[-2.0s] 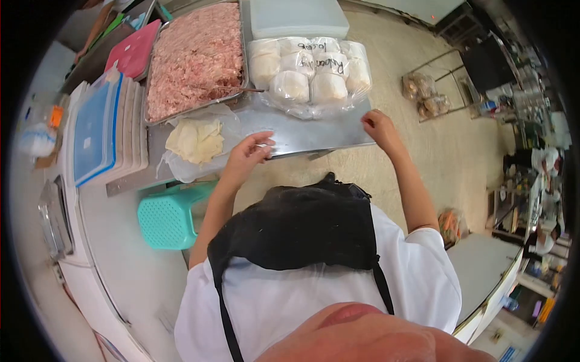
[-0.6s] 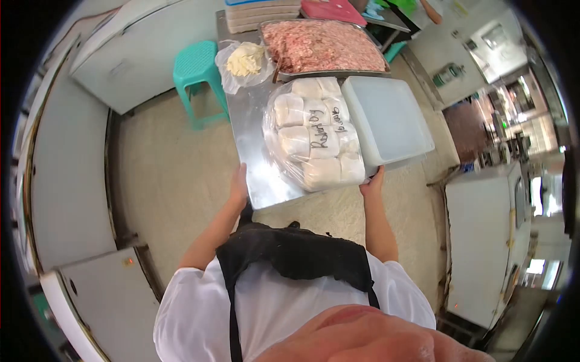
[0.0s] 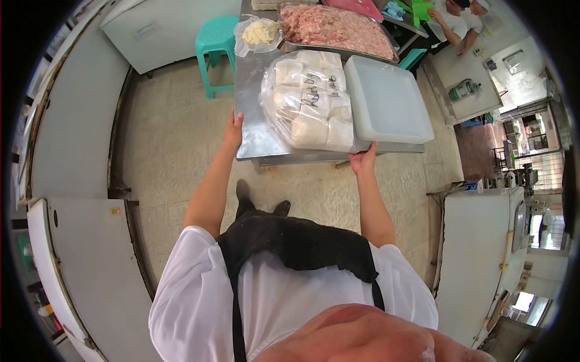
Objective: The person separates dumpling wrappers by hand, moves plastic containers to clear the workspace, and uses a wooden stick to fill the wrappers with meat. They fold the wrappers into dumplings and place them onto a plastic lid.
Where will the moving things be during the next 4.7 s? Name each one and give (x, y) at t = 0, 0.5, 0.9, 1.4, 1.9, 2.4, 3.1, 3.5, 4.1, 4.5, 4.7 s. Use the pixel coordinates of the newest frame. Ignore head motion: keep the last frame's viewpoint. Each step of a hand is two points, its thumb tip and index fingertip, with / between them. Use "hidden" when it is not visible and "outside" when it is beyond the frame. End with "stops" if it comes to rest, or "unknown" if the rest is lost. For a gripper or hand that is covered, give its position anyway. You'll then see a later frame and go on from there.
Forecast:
stack of containers with blue lid: (272, 4) (272, 4) (272, 4) (272, 4) (272, 4) (272, 4) (272, 4) (272, 4) (272, 4) outside outside
pile of dumpling wrappers: (260, 33) (260, 33) (260, 33) (260, 33) (260, 33) (260, 33) (263, 40) (267, 49) stops
thin clear plastic sheet: (254, 45) (254, 45) (254, 45) (254, 45) (254, 45) (254, 45) (247, 55) (249, 56) (245, 45) stops
stainless steel table: (256, 72) (258, 73) (263, 78) (262, 18) stops
left hand: (242, 112)/(236, 108) (240, 112)/(235, 108) (233, 112)/(233, 112) (134, 97)/(139, 100) (165, 38)/(167, 41) (243, 14)/(249, 14) (256, 28)/(272, 21) (258, 33)/(275, 25) outside outside outside
right hand: (376, 141)/(363, 135) (375, 139)/(362, 134) (375, 143)/(365, 139) (362, 124)/(372, 122) (254, 26)/(259, 23) (262, 25)/(270, 25) (254, 47)/(262, 43) (260, 54)/(267, 52) (258, 12)/(264, 13) (265, 10)/(269, 11) (272, 7)/(276, 9)

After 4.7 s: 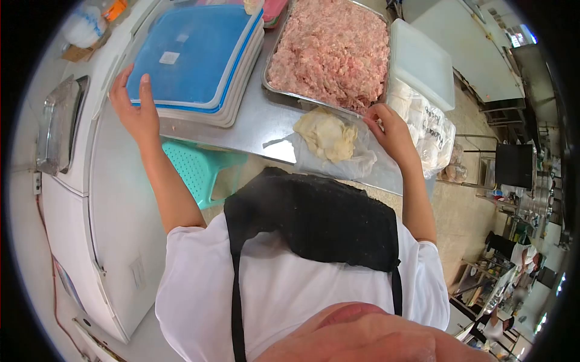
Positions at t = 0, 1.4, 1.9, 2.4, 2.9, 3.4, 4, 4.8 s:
stack of pink plastic lids: (275, 9) outside outside outside (386, 31) (442, 131) (432, 94) (430, 77)
left hand: (146, 74)/(131, 66) (188, 5)/(198, 11) outside outside outside (432, 138)/(421, 111) (226, 132)/(223, 122) unknown
right hand: (367, 119)/(370, 116) (271, 3)/(277, 9) outside/(264, 0) outside (445, 77)/(434, 62) (465, 171)/(460, 160) (465, 132)/(458, 125) (430, 70)/(446, 63)

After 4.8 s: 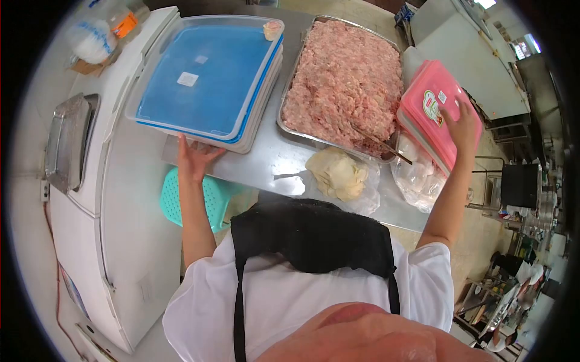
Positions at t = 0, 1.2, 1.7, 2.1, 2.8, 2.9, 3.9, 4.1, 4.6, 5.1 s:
stack of pink plastic lids: (441, 112) (440, 115) (442, 114) (441, 116) (444, 117) (444, 118) (442, 123) (443, 127) (470, 136) (321, 103)
clear plastic lid: hidden (240, 22) (252, 26) (200, 94) (222, 125) (219, 121) (212, 116) stops
filled dumpling: hidden hidden hidden (273, 44) (274, 92) (268, 89) (266, 80) stops
right hand: (443, 110)/(458, 100) (429, 122)/(439, 113) (430, 120)/(438, 114) (442, 129)/(447, 123) (454, 162)/(460, 157) (454, 165)/(461, 160) (477, 157)/(464, 152) (477, 160)/(465, 152) (487, 191)/(482, 172) (394, 164)/(384, 141)

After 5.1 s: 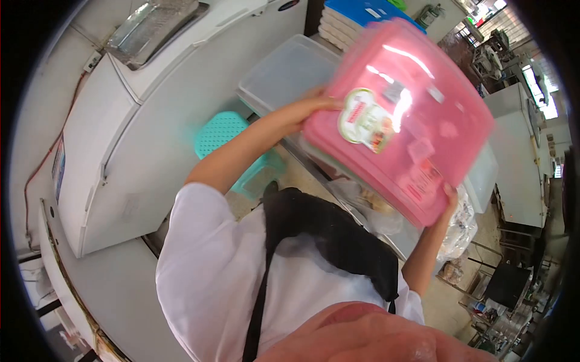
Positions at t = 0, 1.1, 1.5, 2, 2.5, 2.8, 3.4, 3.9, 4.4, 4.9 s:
stack of pink plastic lids: (403, 119) (162, 147) (221, 152) (226, 153) (230, 149) stops
clear plastic lid: (285, 77) (285, 77) (285, 77) (285, 77) (307, 84) (313, 86) stops
pile of dumpling wrappers: (381, 188) (381, 188) (381, 188) (381, 188) (381, 188) (381, 188) (381, 188) (378, 184) (371, 177) (378, 184)
thin clear plastic sheet: (376, 211) (376, 211) (376, 211) (376, 211) (376, 211) (376, 211) (376, 211) (376, 211) (361, 204) (363, 203)
left hand: (343, 104)/(345, 94) (140, 202)/(147, 188) (203, 186)/(205, 179) (211, 167)/(200, 172) (333, 133)/(339, 116) (333, 135)/(340, 116) (409, 158)/(417, 147) (383, 191)/(392, 174) (375, 161)/(378, 154) (384, 167)/(383, 166)
right hand: (446, 185)/(440, 169) (247, 96)/(241, 103) (371, 125)/(354, 121) (439, 202)/(432, 192) (416, 181)/(417, 171) (425, 186)/(428, 178) (432, 201)/(432, 197) (388, 205)/(399, 185) (379, 191)/(387, 172) (384, 197)/(394, 181)

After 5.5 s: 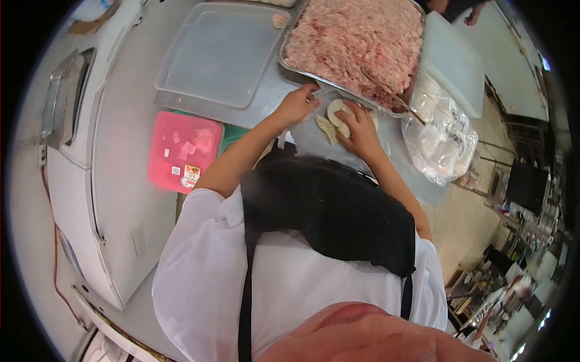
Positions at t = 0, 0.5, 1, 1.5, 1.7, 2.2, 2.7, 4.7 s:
pile of dumpling wrappers: (337, 119) (324, 112) (342, 119) (334, 116) stops
thin clear plastic sheet: (322, 143) (311, 138) (329, 141) stops
stacked empty metal trays: (65, 98) (65, 98) (65, 98) (65, 98) (62, 103) (64, 103) (77, 154) outside
left hand: (320, 99)/(316, 95) (302, 95)/(301, 87) (327, 115)/(332, 110) (87, 114)/(90, 117) (68, 135)/(66, 149) (79, 132)/(74, 137) (99, 189)/(98, 188) (147, 350)/(138, 346)
right hand: (341, 132)/(339, 114) (334, 128)/(328, 110) (355, 126)/(353, 105) (372, 88)/(373, 84) (373, 80)/(374, 77) (315, 59)/(316, 54) (294, 46)/(293, 42) (146, 185)/(147, 179)

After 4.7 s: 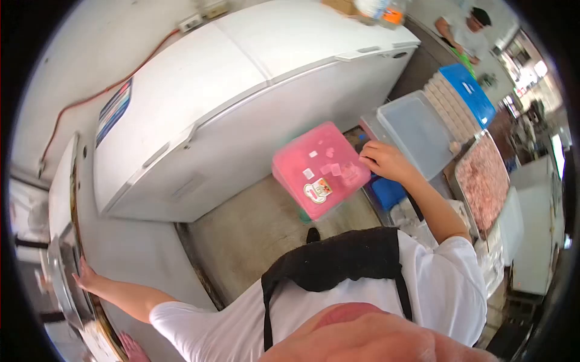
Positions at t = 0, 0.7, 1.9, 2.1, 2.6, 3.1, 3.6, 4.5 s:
left hand: (84, 274)/(78, 260) (153, 110)/(119, 128) (451, 154)/(454, 142) (444, 149)/(446, 132) (452, 150)/(458, 135) (470, 170)/(474, 162) (454, 202)/(454, 195) (444, 215)/(447, 209)
right hand: (364, 161)/(365, 158) (434, 184)/(435, 183) (490, 243)/(491, 242) (489, 246)/(490, 244) (489, 233)/(490, 232) (485, 223)/(487, 220) (504, 230)/(504, 228) (495, 234)/(495, 231)

